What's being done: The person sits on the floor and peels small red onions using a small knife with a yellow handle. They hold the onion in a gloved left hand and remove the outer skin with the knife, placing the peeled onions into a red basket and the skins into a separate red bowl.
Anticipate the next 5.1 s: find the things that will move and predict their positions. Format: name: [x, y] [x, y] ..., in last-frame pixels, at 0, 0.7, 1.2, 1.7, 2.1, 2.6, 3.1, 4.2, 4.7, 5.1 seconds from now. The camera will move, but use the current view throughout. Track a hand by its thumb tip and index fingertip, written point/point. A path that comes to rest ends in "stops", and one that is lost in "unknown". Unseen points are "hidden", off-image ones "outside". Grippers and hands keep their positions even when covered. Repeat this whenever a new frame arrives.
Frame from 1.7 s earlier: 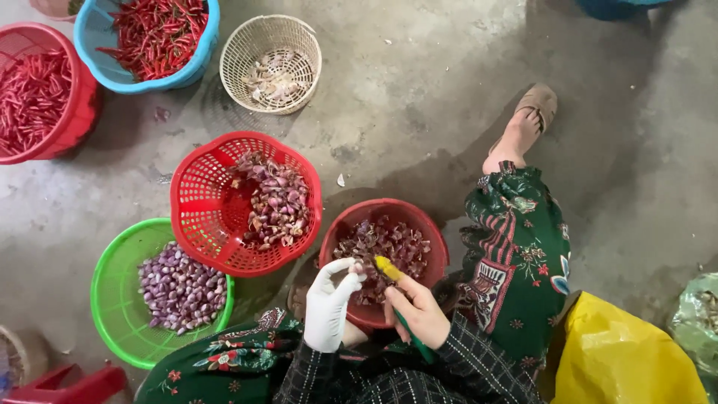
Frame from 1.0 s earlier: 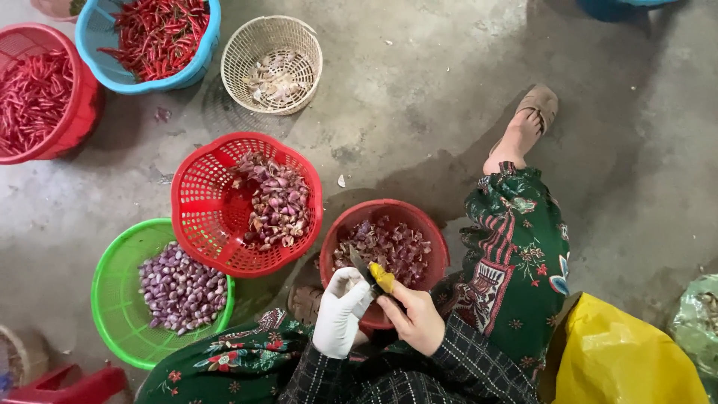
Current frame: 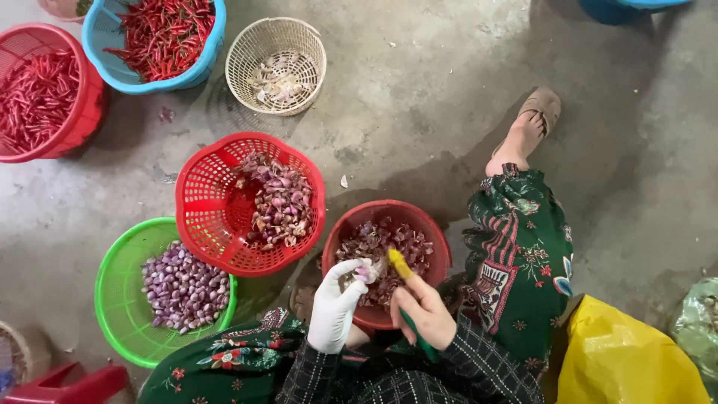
small knife with green handle: [403, 301] [392, 305] [403, 300] [388, 311] [386, 309] [389, 305] [388, 305] [401, 300] [389, 309] [386, 314]
left hand: [362, 288]/[361, 264] [361, 286]/[359, 271] [358, 287]/[355, 269] [361, 285]/[361, 274] [362, 293]/[367, 279] [364, 291]/[362, 279] [367, 293]/[361, 283] [365, 292]/[359, 282] [359, 288]/[359, 275] [354, 280]/[358, 264]
right hand: [400, 294]/[391, 260] [392, 298]/[375, 275] [398, 289]/[393, 253] [391, 303]/[373, 274] [388, 303]/[375, 280] [396, 296]/[377, 273] [394, 298]/[376, 271] [400, 284]/[389, 258] [390, 299]/[373, 269] [387, 309]/[369, 273]

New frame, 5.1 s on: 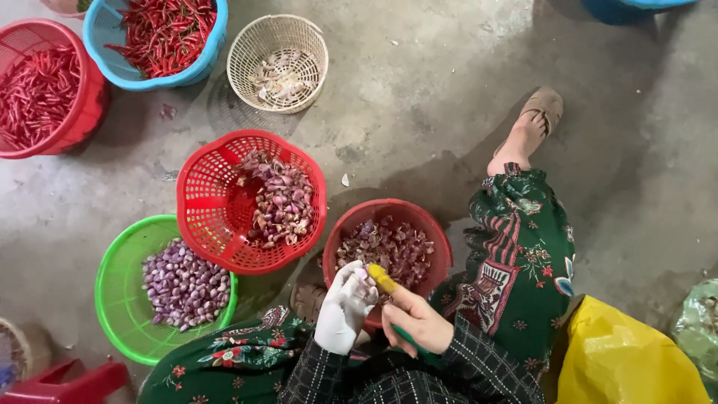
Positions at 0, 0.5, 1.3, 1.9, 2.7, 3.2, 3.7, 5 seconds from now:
small knife with green handle: [387, 313] [402, 303] [399, 303] [386, 292] [384, 294] [384, 296] [384, 297] [387, 311]
small red onion: hidden hidden [291, 235] [356, 276] [362, 283] stops
left hand: [355, 279]/[360, 263] [200, 292]/[199, 274] [299, 239]/[294, 239] [351, 276]/[357, 268] [356, 278]/[359, 265] [361, 284]/[355, 275] stops
right hand: [388, 308]/[371, 272] [400, 290]/[389, 262] [397, 291]/[387, 262] [386, 299]/[370, 273] [388, 302]/[375, 265] [387, 304]/[375, 276] [390, 301]/[374, 271] [392, 301]/[372, 275]

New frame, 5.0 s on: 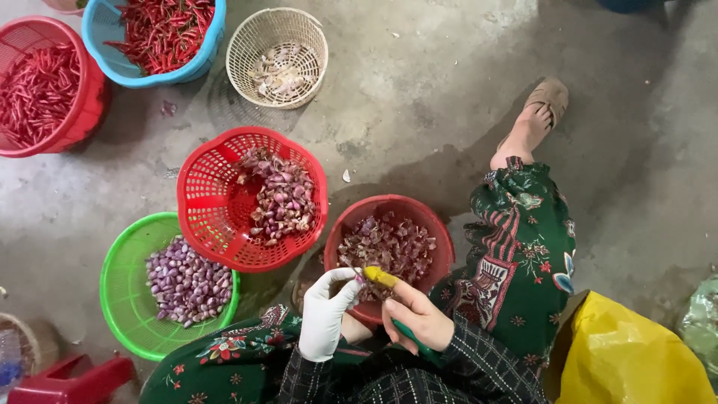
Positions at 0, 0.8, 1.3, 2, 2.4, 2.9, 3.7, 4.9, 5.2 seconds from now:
small knife with green handle: [385, 310] [386, 308] [384, 299] [387, 308] [385, 306] [384, 308] [384, 298] [399, 300] [376, 313]
small red onion: hidden hidden hidden hidden hidden hidden hidden [234, 308] [325, 282]
left hand: [356, 286]/[357, 275] [358, 288]/[356, 273] [359, 288]/[357, 277] [359, 292]/[359, 278] [358, 285]/[359, 273] [353, 282]/[352, 275] [361, 290]/[357, 274] [204, 297]/[211, 284] [324, 286]/[312, 249]
right hand: [390, 300]/[370, 273] [391, 298]/[372, 270] [393, 296]/[373, 271] [389, 298]/[373, 271] [389, 302]/[372, 272] [389, 303]/[371, 278] [388, 307]/[372, 286] [399, 290]/[387, 270] [377, 305]/[361, 270]

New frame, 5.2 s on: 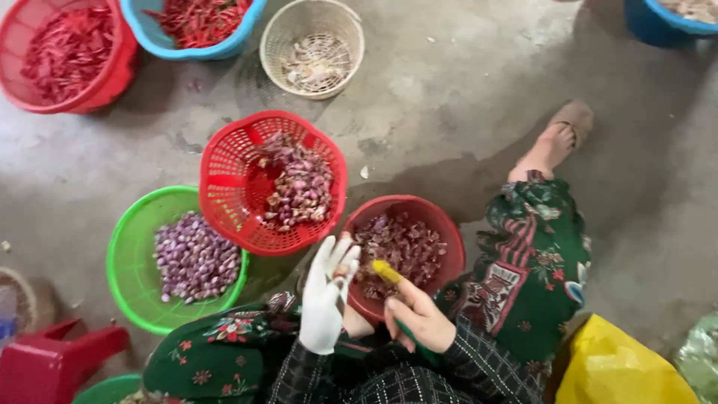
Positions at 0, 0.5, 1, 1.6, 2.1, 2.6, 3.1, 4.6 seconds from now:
small knife with green handle: [389, 310] [399, 302] [392, 294] [388, 297] [387, 301] [391, 294] [389, 297] [395, 304]
small red onion: [341, 273] [369, 270] [363, 273] [362, 280] [367, 290] [365, 277] [367, 277] [371, 281]
left hand: [340, 277]/[332, 239] [363, 280]/[363, 266] [360, 283]/[363, 263] [361, 291]/[360, 276] [368, 295]/[366, 284] [368, 287]/[365, 271] [370, 288]/[368, 264] [364, 289]/[367, 274]
right hand: [392, 301]/[377, 266] [399, 295]/[387, 262] [396, 303]/[383, 266] [393, 309]/[378, 281] [393, 305]/[382, 280] [396, 304]/[382, 272] [396, 304]/[379, 280] [400, 302]/[383, 271]

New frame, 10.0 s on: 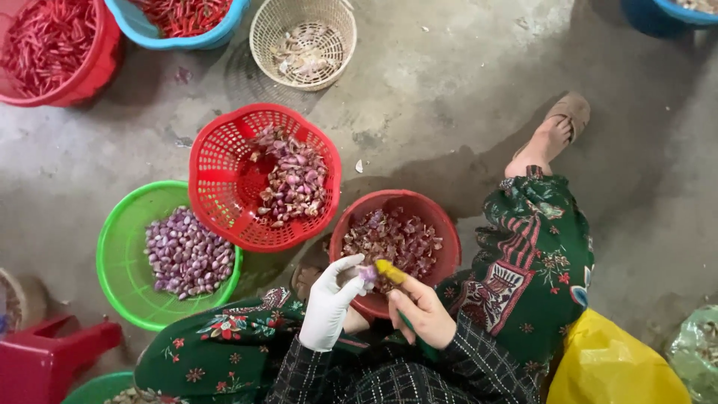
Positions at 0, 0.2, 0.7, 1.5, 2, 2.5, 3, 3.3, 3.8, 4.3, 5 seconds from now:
small knife with green handle: [393, 302] [404, 295] [406, 291] [375, 286] [394, 297] [383, 290] [392, 304] [389, 300] [388, 302] [398, 303] [382, 287]
small red onion: [366, 274] [338, 272] hidden hidden hidden hidden hidden hidden hidden hidden hidden
small red onion: hidden hidden hidden [352, 280] [361, 264] [363, 273] [370, 269] [367, 268] [374, 277] [372, 271] [365, 273]
left hand: [360, 282]/[361, 261] [328, 276]/[330, 262] [260, 220]/[258, 221] [359, 289]/[355, 269] [358, 275]/[356, 257] [367, 282]/[362, 268] [371, 281]/[370, 262] [361, 275]/[363, 261] [368, 284]/[369, 268] stops
right hand: [395, 294]/[380, 266] [405, 283]/[395, 253] [405, 284]/[394, 259] [384, 299]/[371, 265] [393, 294]/[384, 260] [390, 302]/[379, 269] [394, 298]/[385, 261] [395, 300]/[380, 267] [392, 299]/[381, 270] [396, 294]/[384, 265] [392, 302]/[378, 274]

